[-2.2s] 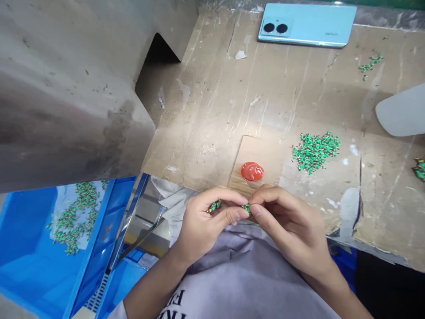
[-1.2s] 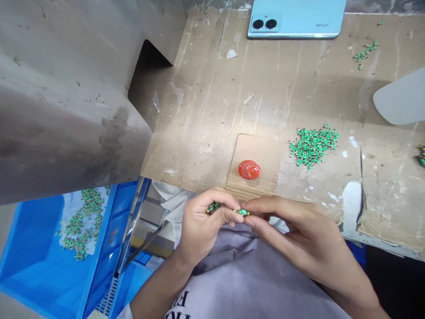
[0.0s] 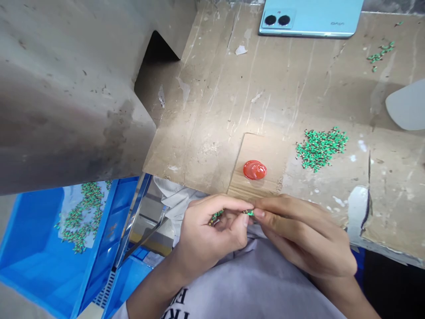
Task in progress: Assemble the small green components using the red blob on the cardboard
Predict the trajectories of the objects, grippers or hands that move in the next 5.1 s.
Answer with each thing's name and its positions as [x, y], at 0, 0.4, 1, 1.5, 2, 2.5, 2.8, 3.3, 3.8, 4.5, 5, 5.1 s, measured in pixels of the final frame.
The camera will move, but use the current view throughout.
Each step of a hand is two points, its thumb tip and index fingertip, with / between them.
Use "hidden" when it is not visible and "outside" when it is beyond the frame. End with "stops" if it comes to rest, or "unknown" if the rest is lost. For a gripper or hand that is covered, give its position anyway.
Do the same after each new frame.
green and gold component: [250, 213] [244, 213] [253, 215] [256, 218] [264, 221] hidden hidden hidden hidden hidden hidden hidden
green and gold component: hidden hidden hidden hidden hidden hidden hidden [228, 200] [240, 201] [234, 204] [238, 203] [238, 203]
green and gold component: [216, 216] [215, 212] [217, 212] [220, 211] [223, 211] hidden hidden hidden [214, 209] hidden hidden hidden
tiny green pin piece: hidden hidden hidden hidden hidden hidden hidden hidden hidden hidden [265, 203] [278, 182]
left hand: [244, 213]/[255, 216] [242, 214]/[248, 218] [254, 218]/[256, 214] [266, 232]/[247, 221] [266, 219]/[252, 213] [215, 187]/[211, 178] [225, 190]/[226, 179] [234, 203]/[237, 180] [240, 198]/[246, 199] [249, 202]/[250, 213] [249, 204]/[258, 215] [248, 203]/[256, 200]
right hand: [259, 220]/[250, 232] [255, 218]/[242, 226] [255, 219]/[251, 221] [252, 222]/[252, 221] [266, 224]/[262, 222] outside [331, 166]/[325, 166] [334, 172]/[334, 172] [300, 184]/[310, 186] [261, 221]/[246, 210] [269, 204]/[264, 208] [277, 187]/[274, 191]

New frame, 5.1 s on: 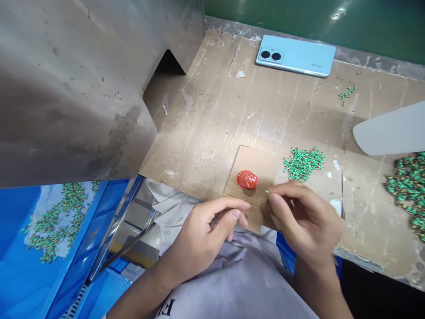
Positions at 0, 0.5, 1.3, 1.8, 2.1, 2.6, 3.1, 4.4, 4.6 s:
green and gold component: [232, 210] [236, 209] [231, 206] [232, 208] [231, 206] [239, 212] [243, 221] [244, 231] [243, 233]
green and gold component: hidden [207, 210] [206, 210] [205, 208] [204, 211] [209, 213] [211, 217] [214, 222] [215, 222]
tiny green pin piece: [268, 191] [258, 181] [258, 183] [260, 183] [273, 195] [268, 194] [254, 219] hidden hidden
left hand: [241, 210]/[248, 208] [243, 209]/[237, 204] [240, 205]/[227, 204] [236, 202]/[230, 200] [235, 205]/[233, 203] [242, 210]/[241, 211] [251, 221]/[244, 218] [259, 239]/[244, 234] [254, 237]/[245, 235]
right hand: [267, 196]/[265, 200] [261, 185]/[258, 190] [260, 185]/[259, 191] [263, 186]/[261, 190] [277, 197]/[276, 202] [272, 200]/[271, 205] [255, 220]/[255, 228] [245, 235]/[247, 239] [244, 235]/[248, 243]

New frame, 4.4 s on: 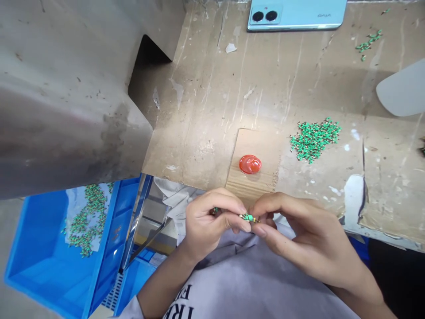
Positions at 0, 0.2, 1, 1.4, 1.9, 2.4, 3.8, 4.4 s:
green and gold component: [216, 211] [216, 211] [216, 213] [216, 214] [215, 221] [214, 222] [218, 216] [217, 219]
left hand: [262, 225]/[248, 220] [257, 223]/[249, 222] [260, 250]/[246, 231] [267, 240]/[251, 220] [259, 226]/[256, 219] [252, 223]/[253, 222] [258, 226]/[239, 227] [267, 244]/[250, 226]
right hand: [249, 222]/[252, 225] [249, 221]/[252, 229] [245, 225]/[256, 236] [249, 225]/[245, 220] [260, 224]/[248, 229] [258, 225]/[246, 233] [249, 222]/[244, 237] [255, 225]/[245, 226]

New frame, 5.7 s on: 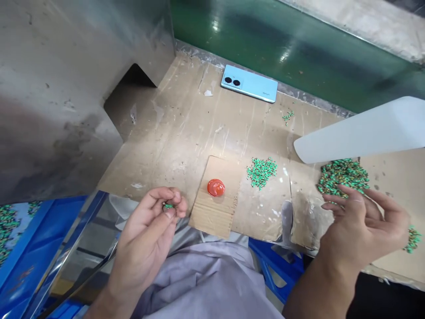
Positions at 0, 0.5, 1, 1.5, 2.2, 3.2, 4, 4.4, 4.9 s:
green and gold component: [169, 206] [185, 221] [189, 218] [205, 231] [200, 237] [197, 215] [200, 216] [204, 218] [207, 220]
tiny green pin piece: hidden hidden hidden hidden hidden [228, 190] [225, 190] [239, 192] [236, 199]
left hand: [183, 207]/[170, 198] [198, 224]/[193, 218] [201, 220]/[199, 224] [225, 236]/[223, 236] [227, 244]/[215, 247] [206, 218]/[207, 197] [208, 220]/[207, 211] [211, 223]/[208, 217] [212, 223]/[212, 218]
right hand: [347, 196]/[359, 190] [275, 176]/[272, 179] [275, 178]/[274, 183] [224, 232]/[213, 238] [219, 237]/[212, 245] [230, 192]/[228, 197] [226, 193]/[225, 199] [241, 196]/[240, 201] [239, 203]/[239, 209]

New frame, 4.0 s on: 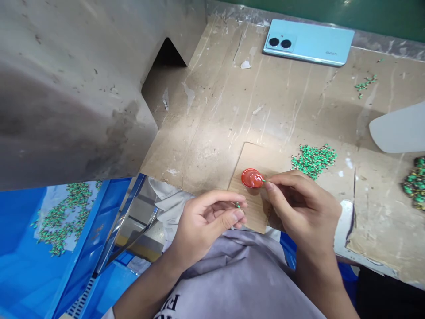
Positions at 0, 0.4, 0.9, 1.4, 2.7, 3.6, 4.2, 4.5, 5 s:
green and gold component: [237, 206] [241, 209] [243, 211] [247, 217] [253, 225] [250, 224] [256, 233] [258, 232] [252, 230]
tiny green pin piece: [264, 181] [281, 183] [274, 191] [283, 206] hidden hidden hidden hidden hidden
left hand: [246, 212]/[246, 202] [249, 215]/[245, 209] [249, 214]/[248, 209] [262, 225]/[250, 218] [259, 231]/[265, 224] [260, 229]/[255, 225] [259, 233]/[259, 237] [258, 233]/[263, 235] [264, 244]/[265, 231]
right hand: [265, 183]/[264, 190] [284, 189]/[282, 194] [279, 195]/[279, 202] [283, 208]/[283, 215] [253, 223]/[263, 236] [254, 224]/[253, 232] [256, 233]/[259, 243] [254, 238]/[246, 235] [258, 234]/[250, 239]

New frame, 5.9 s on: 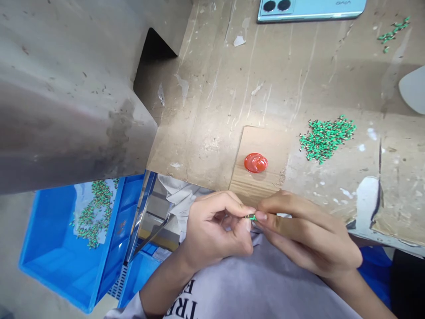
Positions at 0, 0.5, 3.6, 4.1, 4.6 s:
green and gold component: [251, 216] [264, 217] hidden hidden hidden
small handful of green components: hidden hidden hidden [203, 197] [218, 185]
left hand: [248, 218]/[252, 227] [268, 231]/[265, 217] unknown
right hand: [264, 222]/[255, 236] [262, 221]/[263, 217] [326, 164]/[326, 168] [343, 158]/[334, 158] unknown

